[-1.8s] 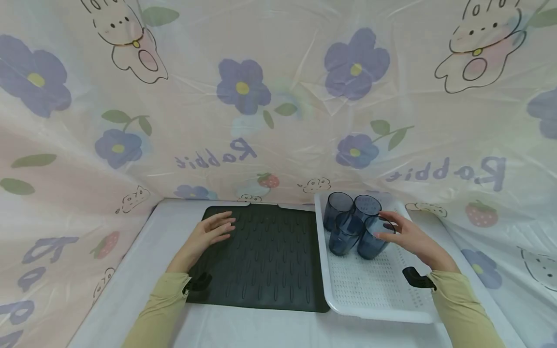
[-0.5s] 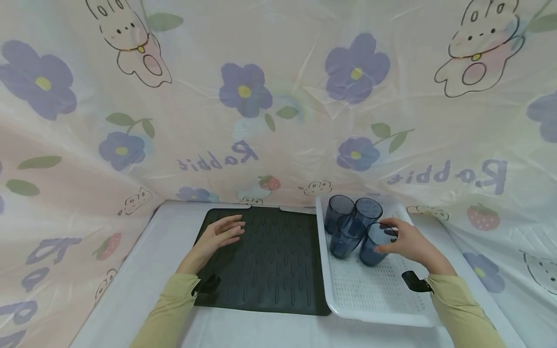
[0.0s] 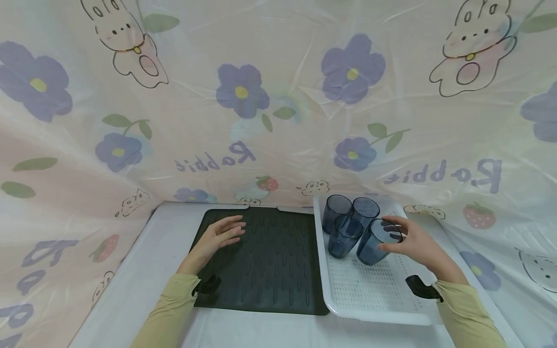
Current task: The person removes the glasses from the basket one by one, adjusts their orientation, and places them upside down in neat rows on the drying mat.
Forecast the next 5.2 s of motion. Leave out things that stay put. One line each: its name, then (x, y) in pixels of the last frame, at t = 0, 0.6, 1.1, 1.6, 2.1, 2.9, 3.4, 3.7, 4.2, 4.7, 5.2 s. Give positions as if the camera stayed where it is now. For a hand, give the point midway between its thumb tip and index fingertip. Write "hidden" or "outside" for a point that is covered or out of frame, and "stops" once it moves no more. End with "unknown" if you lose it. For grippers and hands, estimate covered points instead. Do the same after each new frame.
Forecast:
translucent blue glass: (379, 242) (387, 225) (376, 214) (345, 208) (313, 210) (296, 219) (295, 220) (293, 220) (281, 225) (276, 229) (256, 226)
left hand: (242, 224) (243, 224) (246, 224) (250, 225) (260, 225) (275, 227) (285, 233) (282, 231) (269, 227) (264, 229) (242, 227)
right hand: (384, 231) (396, 211) (385, 201) (355, 195) (323, 199) (306, 206) (304, 208) (304, 208) (303, 219) (300, 227) (319, 225)

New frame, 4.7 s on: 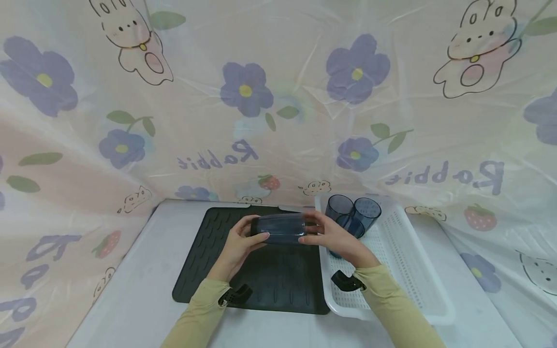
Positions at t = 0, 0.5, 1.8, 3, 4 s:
translucent blue glass: (278, 228) (258, 224) (209, 233) (200, 237) (201, 234)
left hand: (266, 227) (243, 225) (196, 231) (193, 230) (198, 223)
right hand: (302, 226) (321, 224) (364, 220) (363, 220) unknown

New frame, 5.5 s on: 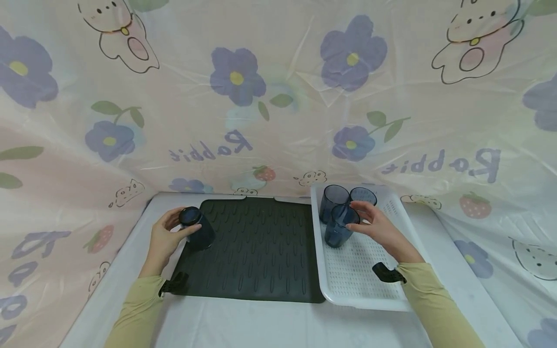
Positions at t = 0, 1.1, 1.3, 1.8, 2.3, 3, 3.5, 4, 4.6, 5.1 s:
translucent blue glass: (341, 226) (341, 226) (341, 226) (342, 227) (344, 228) (346, 231) (349, 226) (348, 219) (343, 206) (337, 201)
right hand: (353, 215) (349, 217) (348, 218) (348, 219) (348, 219) (349, 222) (356, 217) (357, 210) (353, 197) (346, 193)

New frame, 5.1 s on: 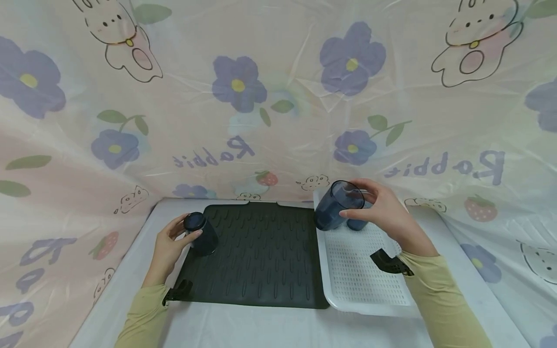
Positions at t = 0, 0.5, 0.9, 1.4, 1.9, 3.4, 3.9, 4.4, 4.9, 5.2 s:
translucent blue glass: (339, 205) (332, 202) (325, 199) (315, 202) (309, 205) (292, 210) (289, 210) stops
left hand: (193, 223) (194, 224) (192, 222) (192, 221) (192, 223) (198, 222) (224, 222) (246, 225) (257, 225) (261, 224)
right hand: (348, 197) (342, 193) (335, 191) (326, 193) (319, 195) (305, 200) (302, 199) stops

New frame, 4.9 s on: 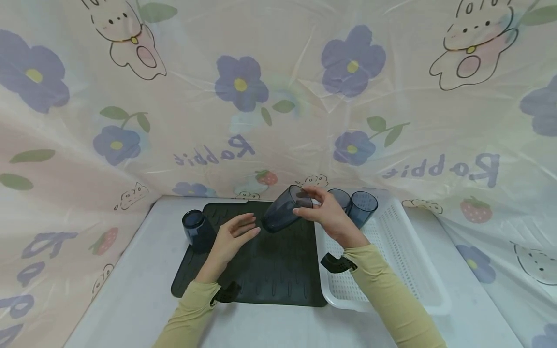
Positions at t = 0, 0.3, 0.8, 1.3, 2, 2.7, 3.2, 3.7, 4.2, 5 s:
translucent blue glass: (286, 209) (285, 209) (284, 211) (282, 212) (277, 216) (268, 218) (265, 218) (258, 220) (250, 220) (239, 221)
left hand: (257, 223) (261, 222) (267, 222) (268, 222) (262, 220) (253, 216) (250, 216) (240, 216) (232, 216) (220, 218)
right hand: (301, 199) (300, 199) (298, 201) (297, 202) (299, 210) (298, 205) (299, 205) (302, 204) (316, 199) (344, 197)

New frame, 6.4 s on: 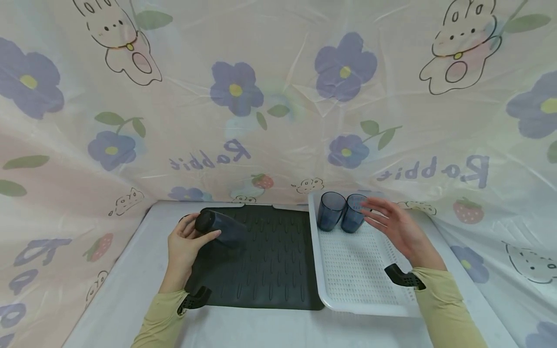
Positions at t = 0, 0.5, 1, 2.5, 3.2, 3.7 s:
left hand: (210, 224) (213, 225) (217, 227) (221, 231) stops
right hand: (379, 201) (387, 201) (392, 201) (385, 194) (380, 192) (379, 191)

